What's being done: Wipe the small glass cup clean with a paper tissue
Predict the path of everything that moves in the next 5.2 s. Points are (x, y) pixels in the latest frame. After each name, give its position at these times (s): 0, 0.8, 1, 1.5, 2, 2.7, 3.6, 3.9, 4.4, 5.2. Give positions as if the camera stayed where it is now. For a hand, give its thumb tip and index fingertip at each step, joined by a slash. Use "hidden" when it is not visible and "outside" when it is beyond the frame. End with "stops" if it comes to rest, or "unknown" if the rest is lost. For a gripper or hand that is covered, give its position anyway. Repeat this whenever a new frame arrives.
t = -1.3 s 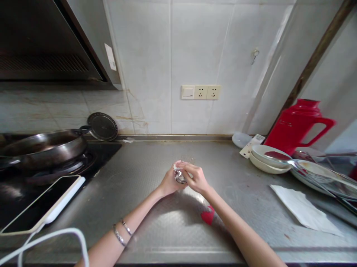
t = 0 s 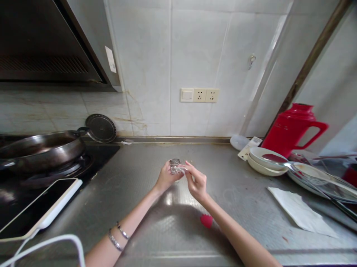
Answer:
small clear glass cup: (175, 167) (176, 169) (179, 172) (180, 176) (178, 172) (179, 173) (179, 173) (179, 173) (179, 169) (178, 174)
small folded white paper tissue: (181, 168) (184, 166) (186, 165) (179, 167) (177, 172) (181, 165) (183, 161) (180, 161) (184, 162) (185, 165)
left hand: (184, 175)/(177, 163) (186, 176)/(180, 166) (187, 180)/(181, 167) (188, 185)/(184, 170) (186, 180)/(180, 166) (188, 178)/(183, 170) (186, 175)/(183, 169) (184, 172)/(183, 171) (184, 176)/(176, 161) (185, 187)/(179, 163)
right hand: (187, 171)/(180, 168) (189, 166)/(183, 166) (190, 162)/(185, 162) (185, 171)/(177, 168) (183, 176)/(174, 175) (184, 168)/(178, 166) (188, 163)/(181, 162) (183, 184)/(178, 159) (179, 182)/(182, 157) (185, 164)/(181, 165)

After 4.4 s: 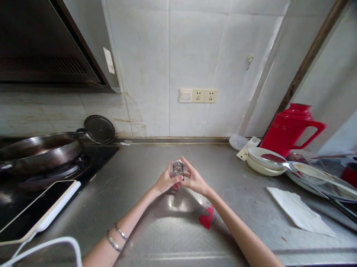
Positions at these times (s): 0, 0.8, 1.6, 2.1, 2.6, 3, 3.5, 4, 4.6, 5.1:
small clear glass cup: (177, 170) (177, 175) (178, 175) (177, 173) (180, 179) (180, 181) (179, 175) (177, 175) stops
small folded white paper tissue: (183, 163) (184, 166) (183, 166) (185, 160) (177, 168) (177, 171) (180, 165) (178, 170) (184, 163) (180, 164)
left hand: (183, 176)/(175, 162) (184, 188)/(178, 164) (185, 186)/(178, 166) (183, 183)/(176, 164) (185, 189)/(182, 170) (186, 191)/(182, 169) (186, 187)/(180, 167) (185, 184)/(180, 166) (185, 177)/(179, 166) (188, 180)/(182, 167)
right hand: (178, 183)/(181, 157) (184, 165)/(180, 166) (186, 169)/(180, 166) (188, 165)/(182, 162) (182, 171)/(175, 171) (183, 176)/(174, 175) (185, 166)/(179, 165) (184, 174)/(176, 168) (189, 169)/(183, 163) (185, 169)/(181, 164)

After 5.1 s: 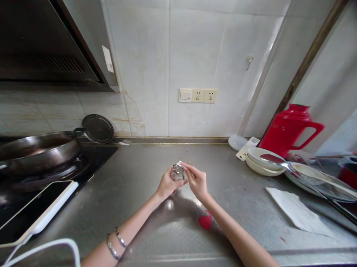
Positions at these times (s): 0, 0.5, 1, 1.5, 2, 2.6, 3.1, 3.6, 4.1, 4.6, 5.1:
small folded white paper tissue: (180, 165) (178, 168) (174, 163) (174, 171) (181, 166) (176, 174) (176, 181) (182, 166) (183, 166) (187, 167) (187, 166)
left hand: (188, 181)/(181, 168) (184, 174)/(178, 167) (185, 181)/(177, 166) (185, 183)/(180, 170) (186, 179)/(180, 171) (185, 181)/(182, 178) (186, 180)/(179, 175) (185, 177)/(181, 173) (186, 177)/(184, 174) (187, 196)/(188, 170) (188, 191)/(177, 160)
right hand: (185, 169)/(181, 165) (183, 173)/(177, 170) (178, 163)/(173, 164) (179, 177)/(172, 174) (188, 170)/(181, 168) (182, 181)/(173, 176) (182, 181)/(177, 183) (187, 172)/(181, 166) (179, 189)/(180, 165) (182, 180)/(181, 168) (182, 176)/(179, 169)

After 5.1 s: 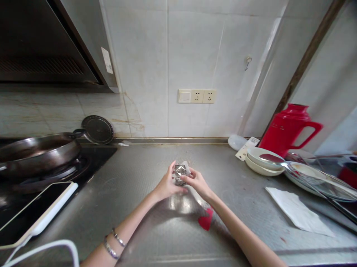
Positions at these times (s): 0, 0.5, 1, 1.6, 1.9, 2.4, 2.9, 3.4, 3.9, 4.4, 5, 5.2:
small folded white paper tissue: (186, 166) (184, 165) (188, 164) (189, 165) (188, 165) (184, 167) (182, 171) (174, 167) (174, 176) (177, 165) (174, 177) (183, 169)
left hand: (187, 192)/(176, 160) (186, 187)/(180, 166) (188, 189)/(181, 168) (189, 191)/(182, 169) (189, 192)/(183, 169) (189, 192)/(183, 169) (186, 186)/(180, 168) (184, 187)/(179, 171) (183, 186)/(180, 168) (186, 186)/(181, 170) (184, 183)/(180, 176) (186, 184)/(181, 172)
right hand: (181, 177)/(178, 170) (185, 169)/(178, 169) (190, 164)/(189, 171) (191, 165)/(191, 162) (189, 166)/(187, 165) (187, 171)/(182, 166) (187, 173)/(182, 168) (178, 169)/(174, 169) (182, 181)/(173, 180) (182, 164)/(177, 165) (182, 183)/(172, 183) (186, 173)/(179, 174)

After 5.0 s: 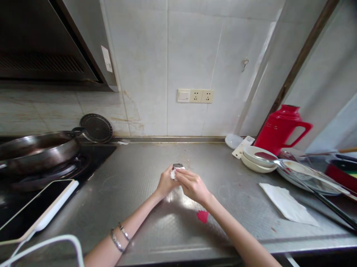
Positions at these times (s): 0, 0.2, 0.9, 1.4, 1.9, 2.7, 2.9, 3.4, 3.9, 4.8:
small folded white paper tissue: (175, 174) (183, 166) (171, 171) (177, 174) (180, 165) (182, 162) (181, 162) (185, 160) (184, 165) (174, 164)
left hand: (184, 179)/(180, 172) (185, 181)/(181, 170) (184, 179)/(181, 170) (183, 177)/(179, 170) (186, 176)/(182, 165) (183, 173)/(182, 168) (181, 169)/(181, 170) (186, 187)/(175, 158) (185, 185)/(178, 163) (186, 184)/(181, 167)
right hand: (182, 179)/(172, 179) (186, 169)/(180, 170) (178, 176)/(170, 176) (185, 175)/(178, 174) (186, 170)/(181, 168) (184, 169)/(180, 161) (178, 184)/(180, 160) (180, 177)/(182, 160) (186, 166)/(180, 166) (181, 168)/(174, 165)

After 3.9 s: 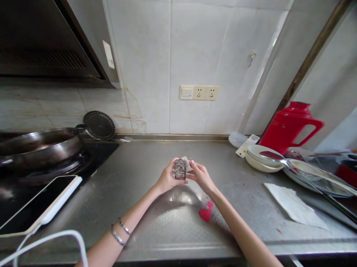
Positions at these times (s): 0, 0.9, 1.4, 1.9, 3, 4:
small folded white paper tissue: (186, 163) (176, 162) (175, 170) (187, 162) (175, 170) (183, 159)
left hand: (188, 183)/(180, 160) (188, 182)/(183, 165) (187, 179)/(180, 163) (189, 175)/(182, 166) (186, 174)/(181, 167) (170, 160)/(182, 167)
right hand: (188, 164)/(183, 164) (184, 166)/(176, 163) (184, 176)/(173, 172) (192, 163)/(184, 159) (186, 173)/(177, 169) (186, 160)/(183, 162)

